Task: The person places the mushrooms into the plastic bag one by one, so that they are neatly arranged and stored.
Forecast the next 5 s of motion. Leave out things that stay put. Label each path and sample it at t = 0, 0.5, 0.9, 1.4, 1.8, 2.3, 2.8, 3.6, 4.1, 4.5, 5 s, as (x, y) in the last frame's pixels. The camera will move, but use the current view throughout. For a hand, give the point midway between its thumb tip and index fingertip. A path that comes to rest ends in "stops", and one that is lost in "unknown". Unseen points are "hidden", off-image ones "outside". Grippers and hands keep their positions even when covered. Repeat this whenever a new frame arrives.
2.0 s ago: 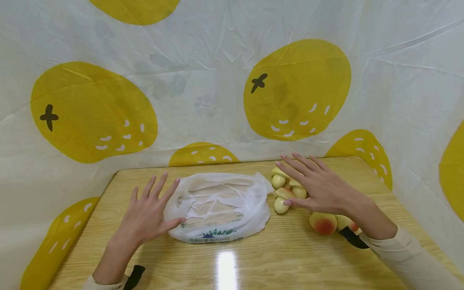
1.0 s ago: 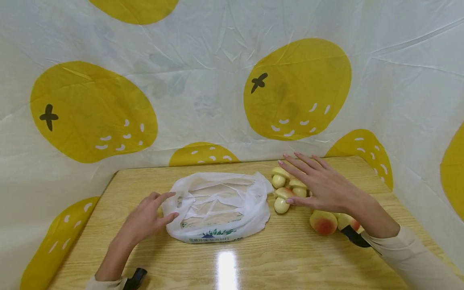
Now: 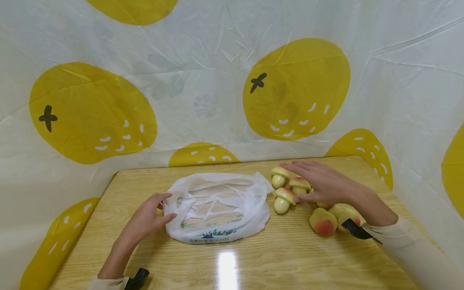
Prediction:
right hand: (293, 183) (292, 187) (292, 191) (291, 193) (290, 193) (291, 198) (290, 201) stops

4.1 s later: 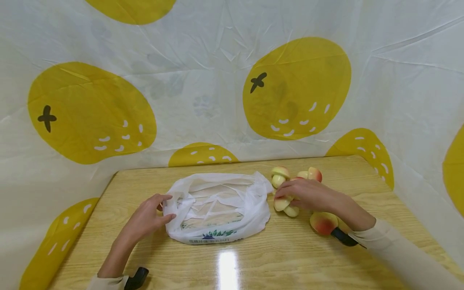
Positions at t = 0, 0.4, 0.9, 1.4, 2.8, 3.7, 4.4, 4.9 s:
yellow mushroom with red-tipped cap: (286, 205) (285, 205) (285, 204) (285, 205) (286, 205) (286, 198) (282, 192) (276, 189)
right hand: (289, 202) (288, 202) (290, 203) (290, 203) (291, 203) (289, 197) (285, 193) (279, 189)

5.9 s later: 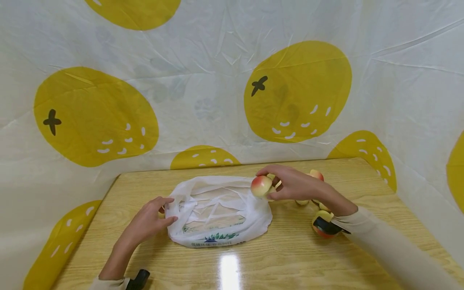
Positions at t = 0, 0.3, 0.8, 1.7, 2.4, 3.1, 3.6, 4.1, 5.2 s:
yellow mushroom with red-tipped cap: (262, 187) (258, 187) (248, 182) (231, 188) (216, 191) (201, 195) stops
right hand: (266, 187) (261, 186) (252, 183) (232, 189) (217, 193) (201, 196) (197, 196) (197, 195) (208, 192)

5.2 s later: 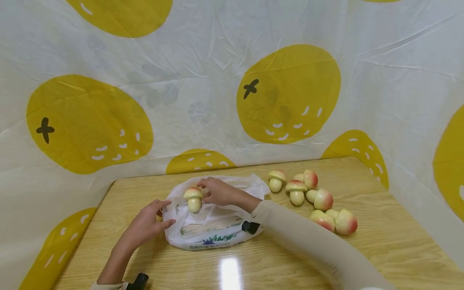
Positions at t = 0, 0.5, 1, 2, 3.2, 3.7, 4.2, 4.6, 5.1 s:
right hand: (203, 195) (206, 195) (214, 194) (243, 181) (278, 173) (281, 175) (278, 178) (275, 178) (273, 178)

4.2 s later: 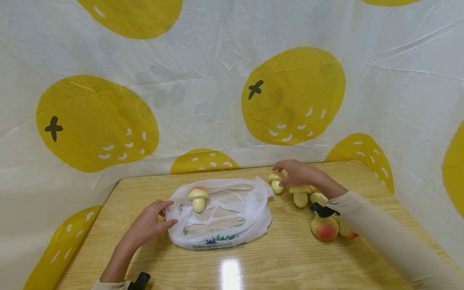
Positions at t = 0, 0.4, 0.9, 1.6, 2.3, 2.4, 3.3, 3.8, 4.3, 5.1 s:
yellow mushroom with red-tipped cap: (277, 182) (275, 182) (274, 182) (272, 181) (273, 177) (273, 176) (266, 168) (256, 170) (247, 170) (232, 177)
right hand: (281, 179) (278, 179) (276, 179) (273, 180) (274, 175) (274, 173) (268, 166) (258, 169) (248, 168) (232, 177)

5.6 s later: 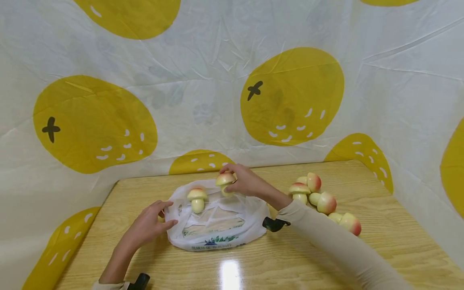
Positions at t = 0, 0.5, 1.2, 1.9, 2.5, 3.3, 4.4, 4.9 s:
yellow mushroom with red-tipped cap: (226, 183) (222, 190) (220, 195) stops
right hand: (226, 184) (222, 189) (220, 194) (218, 195) (219, 193) (222, 192) (242, 185) (259, 181)

